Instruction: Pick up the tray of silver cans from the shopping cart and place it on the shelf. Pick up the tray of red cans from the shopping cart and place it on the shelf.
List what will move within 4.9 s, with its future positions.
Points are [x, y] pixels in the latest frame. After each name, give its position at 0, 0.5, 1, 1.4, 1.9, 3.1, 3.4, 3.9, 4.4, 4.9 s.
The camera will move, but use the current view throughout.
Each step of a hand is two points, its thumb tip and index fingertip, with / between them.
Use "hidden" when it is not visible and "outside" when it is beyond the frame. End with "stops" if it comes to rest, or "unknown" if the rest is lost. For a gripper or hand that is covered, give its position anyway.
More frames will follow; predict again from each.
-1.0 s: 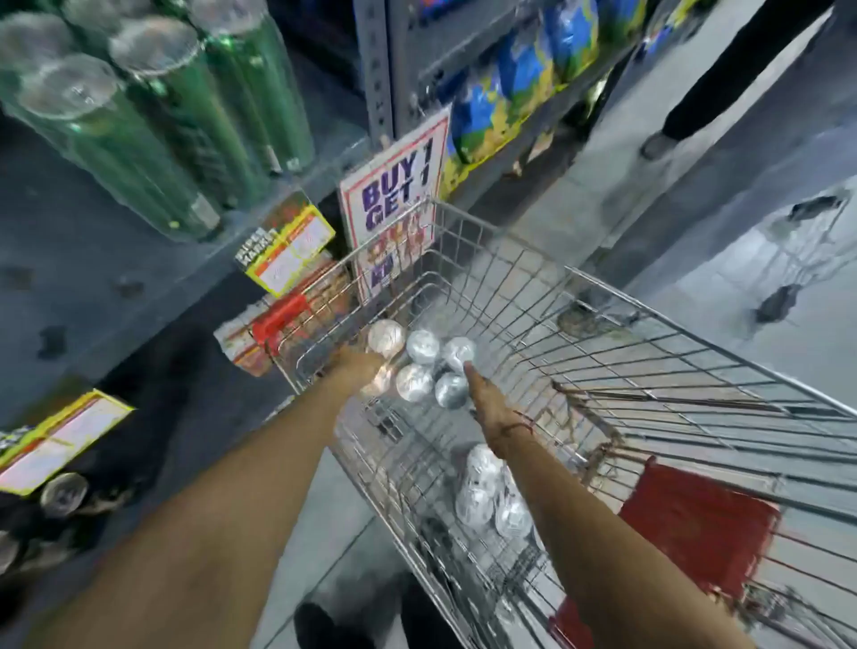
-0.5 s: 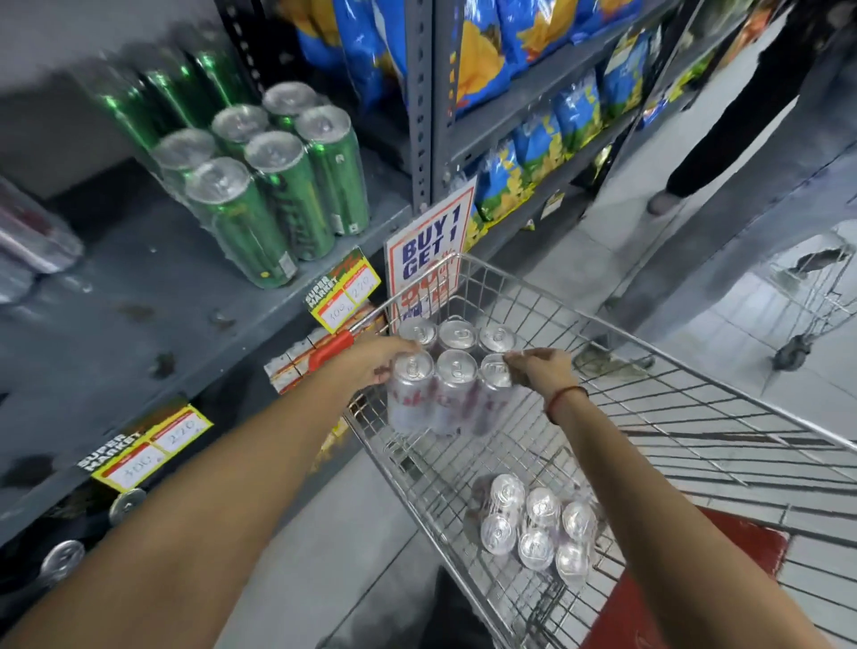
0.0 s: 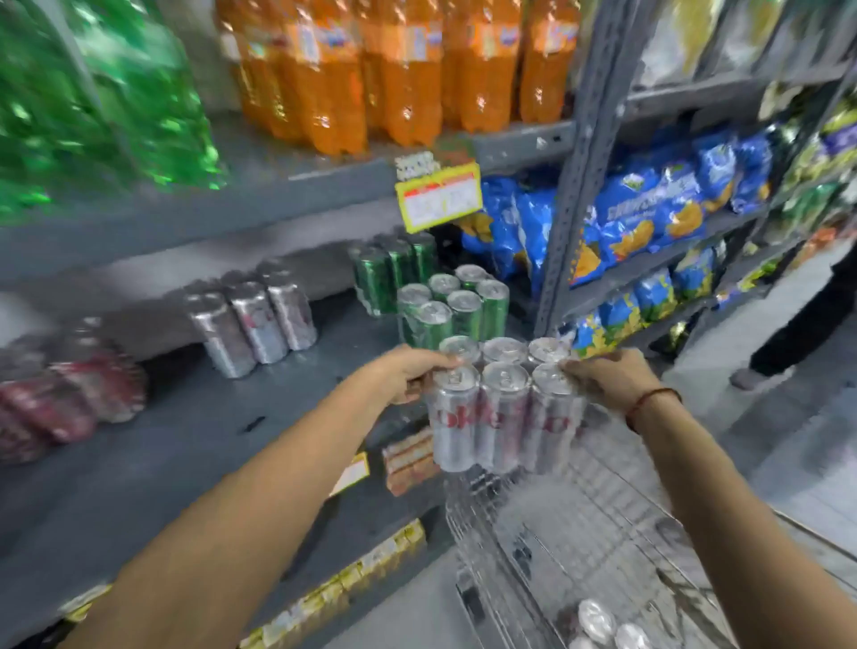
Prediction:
six-pack of silver Diet Coke cans: [503, 405] [294, 379] [270, 379] [262, 384] stops
six-pack of red Coca-Cola cans: [609, 633] [609, 633] [609, 633] [609, 633] [609, 633] [601, 570] [601, 467] [350, 426] [34, 518] [22, 496]
left hand: [464, 361]/[447, 365] [254, 358]/[243, 357] [228, 354]/[189, 362] [432, 404]/[426, 389] [587, 558]/[572, 544] [582, 533]/[560, 527] [560, 432]/[546, 432] [293, 384]/[280, 384] outside outside
right hand: [553, 363]/[575, 374] [345, 331]/[359, 340] [324, 326]/[343, 334] [480, 409]/[490, 411] [659, 632]/[681, 642] [644, 590]/[640, 600] [652, 444]/[653, 458] [421, 362]/[427, 366] [133, 415]/[137, 428] [99, 407]/[113, 414]

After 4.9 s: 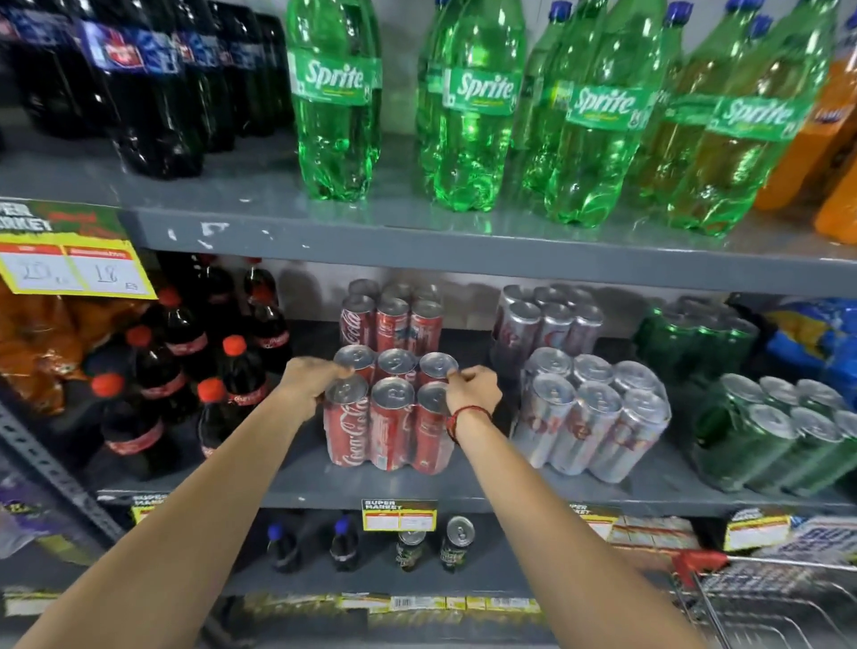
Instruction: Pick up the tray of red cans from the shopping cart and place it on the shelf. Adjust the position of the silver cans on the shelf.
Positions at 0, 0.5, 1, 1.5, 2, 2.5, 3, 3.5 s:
left hand: [354, 376]/[345, 373] [378, 469]/[342, 416] [361, 471]/[332, 433] [358, 482]/[330, 446] [380, 477]/[324, 465] [559, 478]/[514, 419] [557, 492]/[518, 440] [560, 493]/[523, 442]
right hand: [457, 368]/[456, 377] [404, 473]/[435, 432] [413, 478]/[440, 434] [413, 483]/[439, 442] [450, 478]/[478, 437] [593, 484]/[633, 450] [607, 490]/[627, 457] [611, 494]/[631, 457]

